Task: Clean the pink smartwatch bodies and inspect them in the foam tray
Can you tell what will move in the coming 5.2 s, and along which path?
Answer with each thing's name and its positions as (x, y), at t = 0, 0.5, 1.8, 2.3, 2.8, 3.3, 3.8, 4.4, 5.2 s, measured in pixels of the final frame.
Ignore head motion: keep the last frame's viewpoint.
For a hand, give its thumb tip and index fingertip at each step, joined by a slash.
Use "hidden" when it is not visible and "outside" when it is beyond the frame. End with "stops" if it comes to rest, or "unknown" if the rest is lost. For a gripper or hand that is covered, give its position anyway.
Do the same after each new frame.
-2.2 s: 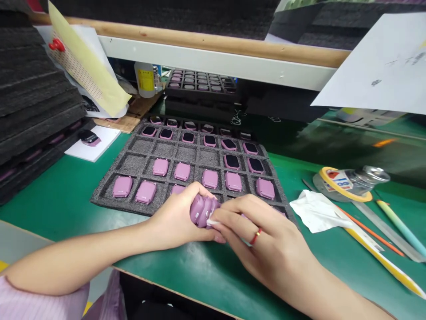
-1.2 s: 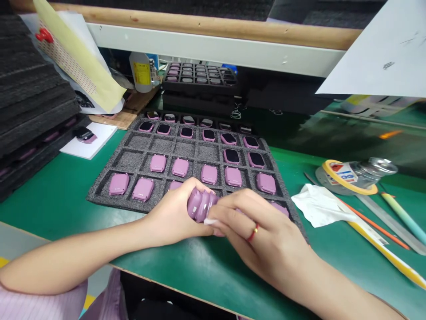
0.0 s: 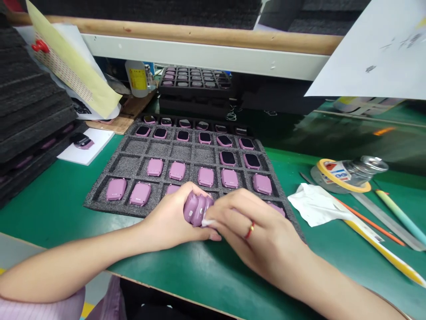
pink smartwatch body: (208, 206) (216, 216) (215, 215) (216, 215) (216, 214) (214, 216) (220, 217) stops
pink smartwatch body: (202, 209) (207, 214) (207, 212) (206, 212) (206, 212) (203, 212) (207, 215) (207, 213) (210, 214)
pink smartwatch body: (190, 207) (189, 209) (189, 208) (188, 208) (186, 208) (181, 210) (183, 213) (181, 211) (186, 216)
small folded white wipe: (207, 222) (314, 192) hidden (351, 233) stops
white cleaning cloth: (315, 204) (315, 204) (249, 204) (202, 212) (307, 186) (306, 203) stops
left hand: (222, 239)/(205, 202) (220, 240)/(204, 201) (220, 241)/(204, 199) (220, 238)/(203, 202) (223, 242)/(204, 198) (229, 251)/(210, 191) (226, 234)/(213, 192) (227, 242)/(211, 189) (204, 192)/(213, 196)
right hand: (215, 213)/(205, 219) (305, 195)/(325, 196) (253, 206)/(256, 210) (210, 205)/(210, 207) (293, 175)/(312, 185) (189, 217)/(178, 172) (184, 229)/(192, 161) (185, 228)/(196, 157) (184, 226)/(200, 155)

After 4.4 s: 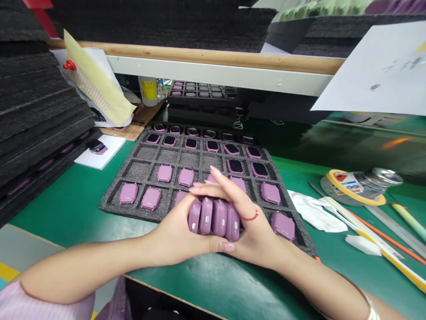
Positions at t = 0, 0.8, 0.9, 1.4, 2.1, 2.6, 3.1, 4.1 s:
pink smartwatch body: (232, 222) (236, 222) (235, 222) (232, 224) (227, 224) (229, 232) (229, 228) (237, 225)
pink smartwatch body: (220, 219) (224, 220) (223, 215) (221, 222) (217, 221) (217, 231) (217, 225) (225, 222)
pink smartwatch body: (206, 216) (212, 218) (212, 213) (209, 219) (206, 221) (205, 231) (205, 226) (213, 219)
pink smartwatch body: (195, 216) (200, 221) (200, 213) (197, 218) (195, 221) (193, 232) (193, 227) (201, 217)
left hand: (239, 248)/(223, 196) (219, 199)/(225, 203) (233, 223)/(227, 205) (242, 258)/(227, 203) (237, 250)/(228, 203) (225, 251)/(230, 216) (229, 245)/(225, 207) (242, 262)/(238, 205)
right hand: (198, 233)/(211, 166) (196, 231)/(214, 165) (197, 230)/(214, 164) (198, 237)/(212, 169) (219, 197)/(194, 191) (238, 179)/(206, 178) (226, 202)/(198, 181) (197, 235)/(219, 171)

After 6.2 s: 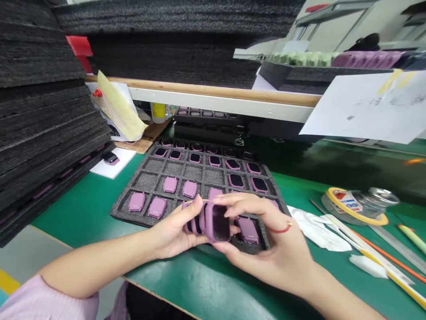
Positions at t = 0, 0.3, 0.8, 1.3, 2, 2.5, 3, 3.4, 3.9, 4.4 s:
pink smartwatch body: (218, 222) (212, 219) (219, 240) (195, 237) (194, 239) (207, 229) (213, 217) (211, 215) (215, 219) (211, 219)
pink smartwatch body: (202, 220) (199, 219) (204, 225) (193, 211) (191, 213) (195, 218) (197, 223) (197, 221) (199, 225) (195, 225)
orange stick: (321, 281) (321, 281) (322, 224) (226, 232) (227, 236) (234, 228) (338, 280) stops
left hand: (204, 196)/(225, 206) (210, 204)/(219, 207) (206, 228)/(228, 220) (170, 214)/(208, 214) (170, 220)/(210, 220) (191, 208)/(216, 213) (202, 201)/(220, 203) (201, 201)/(219, 207) (202, 202)/(222, 207) (197, 200)/(223, 208)
right hand: (216, 232)/(226, 214) (250, 208)/(245, 203) (321, 223)/(320, 239) (251, 235)/(226, 238) (244, 243)/(224, 247) (260, 232)/(235, 229) unknown

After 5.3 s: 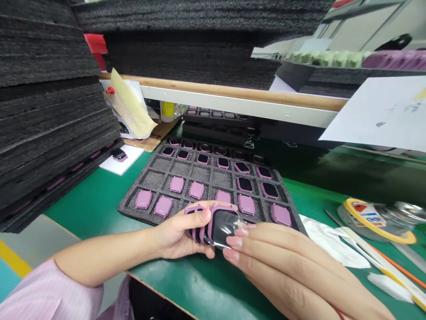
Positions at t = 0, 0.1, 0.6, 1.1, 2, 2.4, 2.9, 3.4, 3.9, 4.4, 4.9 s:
pink smartwatch body: (224, 227) (224, 226) (223, 225) (224, 213) (223, 178) stops
pink smartwatch body: (204, 229) (204, 229) (202, 226) (207, 225) (211, 219) (215, 222) (214, 224) (215, 226) (216, 232) (217, 227) (202, 171)
pink smartwatch body: (195, 228) (196, 228) (195, 226) (198, 226) (198, 224) (198, 226) (197, 227) (199, 228) (200, 230) (197, 232) (205, 224)
left hand: (211, 210)/(229, 209) (211, 210)/(229, 208) (211, 200)/(228, 218) (215, 202)/(232, 216) (211, 193)/(219, 216) (214, 194)/(230, 219) (212, 195)/(229, 220) (214, 198)/(231, 224) (218, 205)/(224, 230) (218, 198)/(229, 230) (220, 210)/(224, 224)
right hand: (263, 273)/(229, 250) (248, 260)/(220, 248) (219, 237)/(224, 207) (227, 216)/(225, 192) (212, 235)/(215, 231) (253, 200)/(257, 209) (209, 239)/(214, 205) (251, 258)/(224, 239) (207, 247)/(212, 210) (216, 233)/(215, 203) (201, 172)/(200, 163)

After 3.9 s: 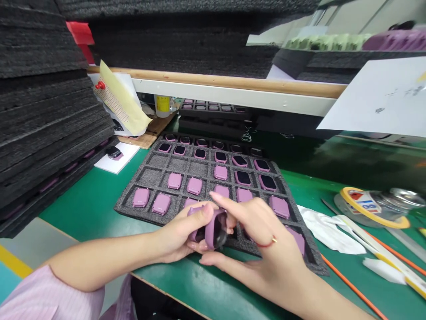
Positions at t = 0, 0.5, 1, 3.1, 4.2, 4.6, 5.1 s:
pink smartwatch body: (215, 228) (216, 223) (199, 167) stops
pink smartwatch body: (198, 227) (195, 228) (205, 220) (213, 219) (219, 207) (182, 161) (177, 164)
pink smartwatch body: (192, 225) (188, 229) (193, 227) (193, 224) (197, 224) (200, 223) (212, 225)
left hand: (215, 200)/(223, 226) (216, 193)/(228, 226) (218, 205)/(223, 219) (206, 188)/(235, 210) (212, 188)/(220, 218) (218, 195)/(220, 222) (214, 191)/(234, 226)
right hand: (206, 244)/(210, 206) (215, 229)/(213, 199) (198, 167)/(197, 159) unknown

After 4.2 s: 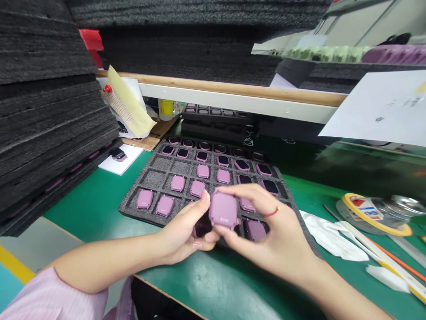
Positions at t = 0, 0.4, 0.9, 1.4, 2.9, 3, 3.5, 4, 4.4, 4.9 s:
pink smartwatch body: (224, 210) (185, 163) (180, 167) stops
pink smartwatch body: (202, 226) (204, 225) (215, 227) (214, 214) (215, 218) (216, 221) (215, 221) (170, 175) (150, 178) (150, 178)
left hand: (218, 191)/(225, 220) (223, 198)/(224, 225) (219, 194)/(239, 228) (214, 187)/(231, 211) (220, 193)/(228, 221) (222, 198)/(226, 224) (216, 189)/(226, 217) (251, 248)/(230, 253) (249, 277)/(234, 270) (234, 240)/(230, 245)
right hand: (220, 215)/(219, 189) (181, 166)/(184, 160) (212, 197)/(211, 182) (220, 222)/(224, 226) (222, 237)/(217, 225) (211, 238)/(215, 207) (214, 234)/(216, 204) (167, 181)/(172, 170) (172, 174)/(173, 164) (246, 186)/(237, 173)

